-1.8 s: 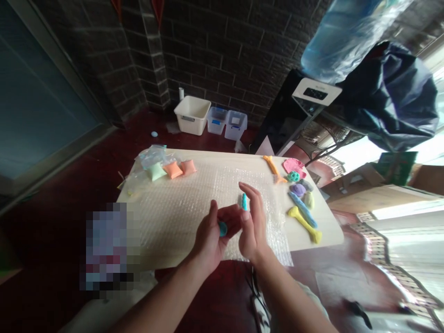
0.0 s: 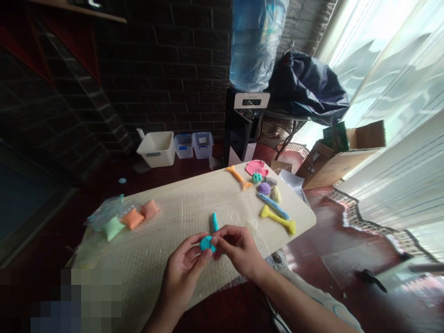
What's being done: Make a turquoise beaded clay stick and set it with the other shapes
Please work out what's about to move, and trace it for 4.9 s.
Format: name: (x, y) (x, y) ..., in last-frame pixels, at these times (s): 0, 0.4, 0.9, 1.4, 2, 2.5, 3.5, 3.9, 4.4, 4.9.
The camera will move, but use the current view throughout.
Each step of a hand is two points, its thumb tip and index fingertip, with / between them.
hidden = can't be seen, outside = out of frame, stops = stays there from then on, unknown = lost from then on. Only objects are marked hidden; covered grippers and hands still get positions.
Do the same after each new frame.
left hand: (210, 245)/(210, 237) (215, 253)/(216, 248) (209, 243)/(209, 245) (212, 245)/(208, 237) (210, 246)/(208, 244) (207, 246)/(208, 245) (209, 249)/(208, 247) (203, 242)/(208, 245) (209, 250)/(203, 243) (208, 245)/(207, 240)
right hand: (210, 242)/(211, 244) (209, 249)/(208, 249) (208, 250)/(204, 234) (209, 242)/(205, 242) (204, 260)/(203, 250) (204, 259)/(208, 261) (203, 256)/(203, 241) (206, 250)/(207, 247) (205, 246)/(201, 249) (208, 244)/(210, 246)

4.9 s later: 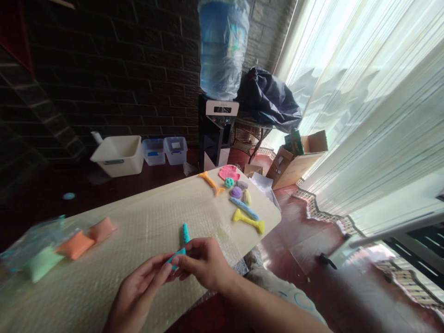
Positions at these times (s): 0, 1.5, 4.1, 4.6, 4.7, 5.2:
turquoise clay lump: (177, 257) (154, 264) hidden hidden hidden hidden
left hand: (173, 263)/(174, 256) (134, 276)/(131, 259) (132, 263)/(155, 238) unknown
right hand: (171, 263)/(177, 263) (146, 248)/(153, 241) outside/(75, 319) outside/(73, 320) outside outside

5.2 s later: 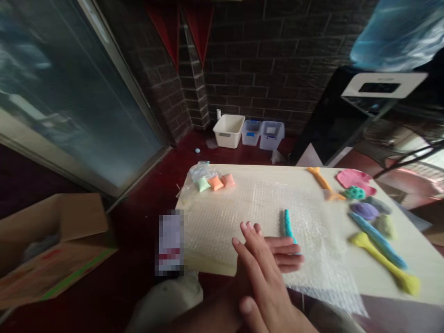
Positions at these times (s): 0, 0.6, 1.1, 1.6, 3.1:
left hand: (259, 259)/(257, 222) (243, 212)/(274, 212) (243, 209)/(269, 210) (267, 235)/(290, 242) (274, 217)/(267, 246)
right hand: (243, 302)/(237, 241) (242, 270)/(247, 226) (241, 291)/(247, 230) (289, 242)/(267, 210) (334, 223)/(299, 220)

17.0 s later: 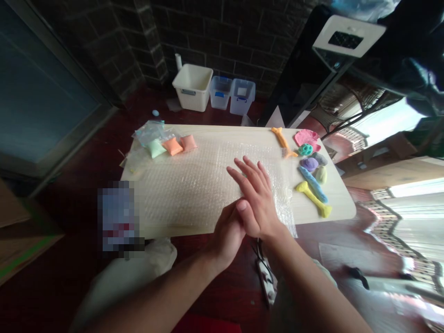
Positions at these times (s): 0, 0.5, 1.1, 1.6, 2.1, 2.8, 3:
turquoise clay lump: hidden (219, 184) (228, 181) (242, 192) stops
turquoise beaded clay stick: hidden (246, 189) (254, 182) (272, 166) (256, 166) stops
right hand: (233, 205)/(223, 170) (261, 169)/(261, 175) (247, 187)/(254, 189) (258, 175)/(259, 174) (246, 186)/(249, 182) stops

